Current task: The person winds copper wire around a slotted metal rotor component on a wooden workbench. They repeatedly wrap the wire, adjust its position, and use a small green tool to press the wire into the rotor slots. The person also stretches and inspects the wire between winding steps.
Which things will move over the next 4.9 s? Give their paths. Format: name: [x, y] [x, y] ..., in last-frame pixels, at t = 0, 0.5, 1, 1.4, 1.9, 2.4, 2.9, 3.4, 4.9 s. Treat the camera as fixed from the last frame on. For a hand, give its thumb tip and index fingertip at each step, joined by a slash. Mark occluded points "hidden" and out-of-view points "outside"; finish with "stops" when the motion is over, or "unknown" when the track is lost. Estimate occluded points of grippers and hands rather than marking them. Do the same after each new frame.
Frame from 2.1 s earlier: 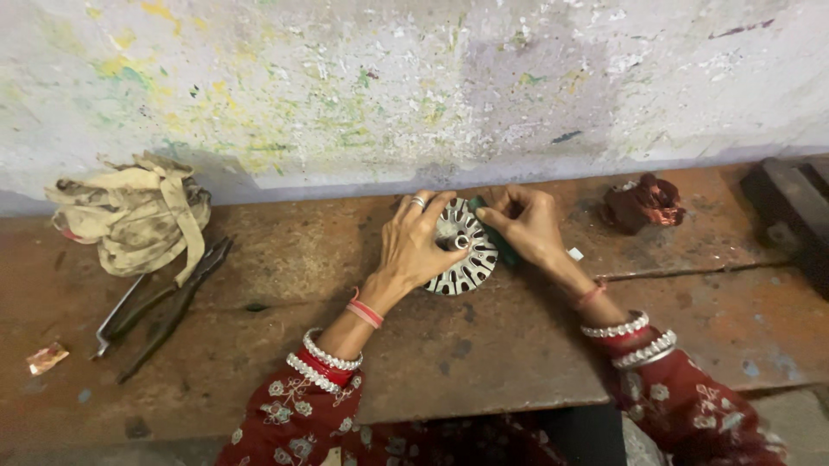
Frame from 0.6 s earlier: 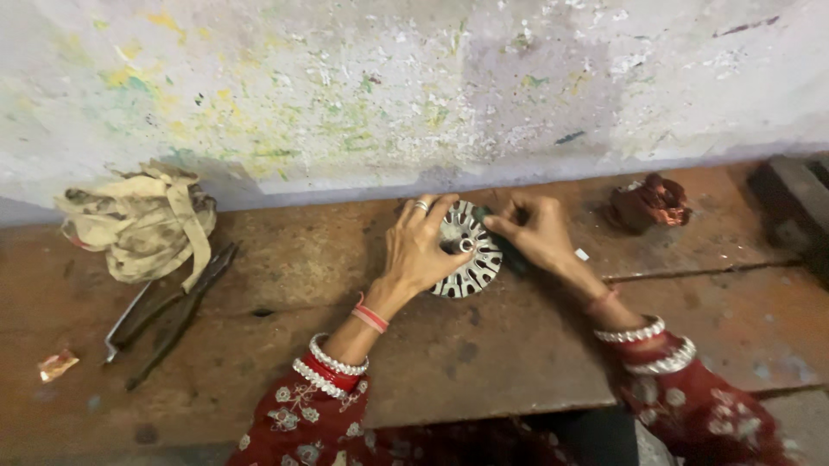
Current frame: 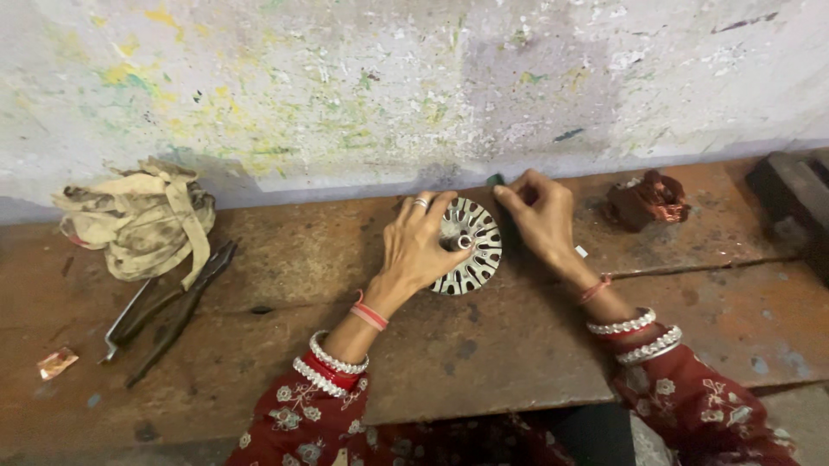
small dark green sandpaper piece: [505, 211] [497, 227] [499, 240] [499, 241] [497, 242] [494, 235] [501, 246] [504, 243] [509, 254]
right hand: [499, 192]/[510, 198] [495, 213]/[502, 212] [487, 223]/[502, 227] [485, 220]/[500, 226] [484, 221]/[499, 225] [484, 217]/[500, 224] [489, 226]/[504, 230] [492, 217]/[503, 224] [489, 228]/[504, 232]

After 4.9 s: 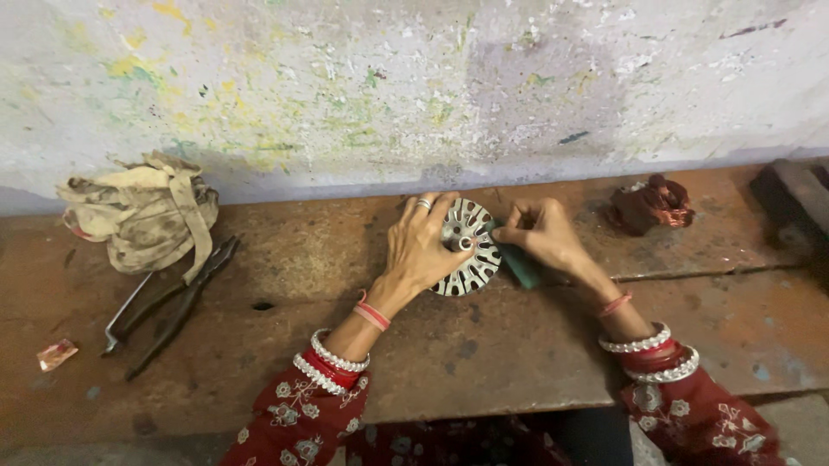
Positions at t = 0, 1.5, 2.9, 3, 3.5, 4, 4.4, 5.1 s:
round slotted metal rotor with shaft: [456, 247] [454, 248] [448, 247] [447, 247] [450, 249] [447, 247] [448, 246] [451, 224]
small dark green sandpaper piece: [513, 255] [511, 253] [503, 225] [503, 226] [514, 236] [506, 238] [507, 234] [499, 202]
left hand: [473, 243]/[454, 193] [472, 245]/[454, 195] [476, 249]/[452, 192] [476, 248]/[453, 193] [473, 262]/[440, 193] [428, 207]/[430, 193] [435, 207]/[440, 204] [425, 198]/[426, 190]
right hand: [494, 229]/[508, 233] [496, 232]/[510, 235] [500, 216]/[498, 215] [501, 216]/[498, 214] [507, 212]/[506, 205] [502, 215]/[492, 213] [494, 219]/[488, 221] [496, 206]/[495, 191]

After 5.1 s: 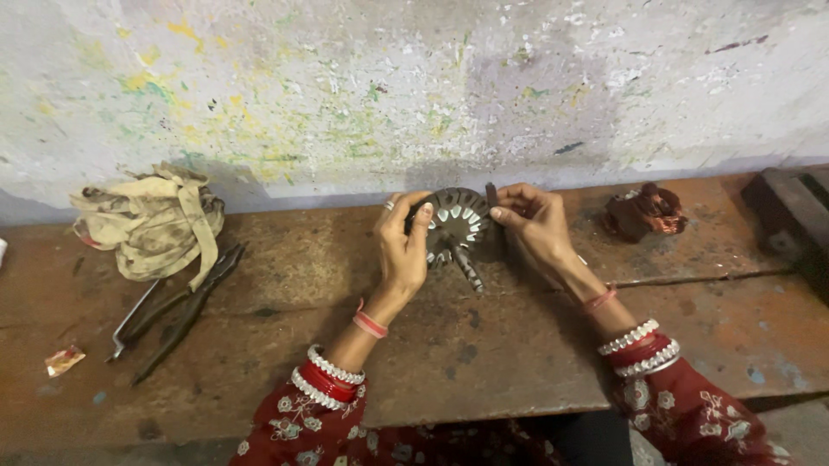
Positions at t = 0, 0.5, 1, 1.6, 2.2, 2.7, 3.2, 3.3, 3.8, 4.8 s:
small dark green sandpaper piece: [496, 210] [497, 215] [498, 212] [491, 208] [456, 216] [464, 211] [473, 203] [461, 208] [457, 217] [475, 204]
left hand: [424, 206]/[425, 198] [459, 218]/[442, 196] [451, 221]/[448, 206] [459, 222]/[448, 201] [454, 230]/[449, 210] [453, 229]/[447, 210] [452, 226]/[447, 210] [449, 232]/[446, 209] [455, 229]/[449, 210] [463, 232]/[455, 222]
right hand: [493, 213]/[492, 200] [496, 215]/[494, 204] [504, 208]/[509, 196] [501, 211]/[492, 189] [457, 249]/[453, 213] [464, 235]/[460, 203] [467, 229]/[465, 195] [456, 245]/[454, 208] stops

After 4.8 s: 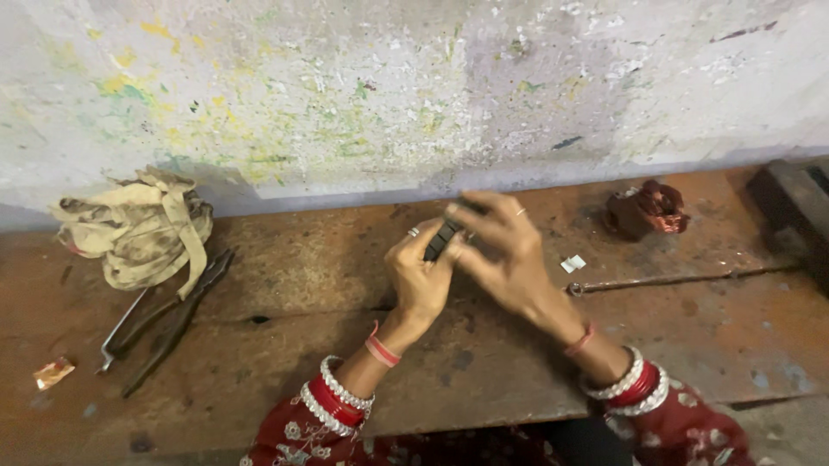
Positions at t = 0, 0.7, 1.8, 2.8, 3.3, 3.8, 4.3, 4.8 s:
small dark green sandpaper piece: [471, 208] [471, 208] [465, 204] [448, 228] [470, 208] [480, 210] stops
left hand: [461, 236]/[452, 226] [454, 234]/[448, 217] [450, 231]/[443, 216] [447, 236]/[445, 216] [453, 231]/[447, 216] [451, 229]/[445, 215] [442, 234]/[436, 215] [452, 229]/[445, 217]
right hand: [453, 253]/[454, 211] [458, 242]/[461, 205] [458, 240]/[459, 201] [444, 264]/[443, 223] [465, 235]/[463, 199] [484, 213]/[476, 196] [483, 218]/[478, 204] [485, 214]/[481, 197]

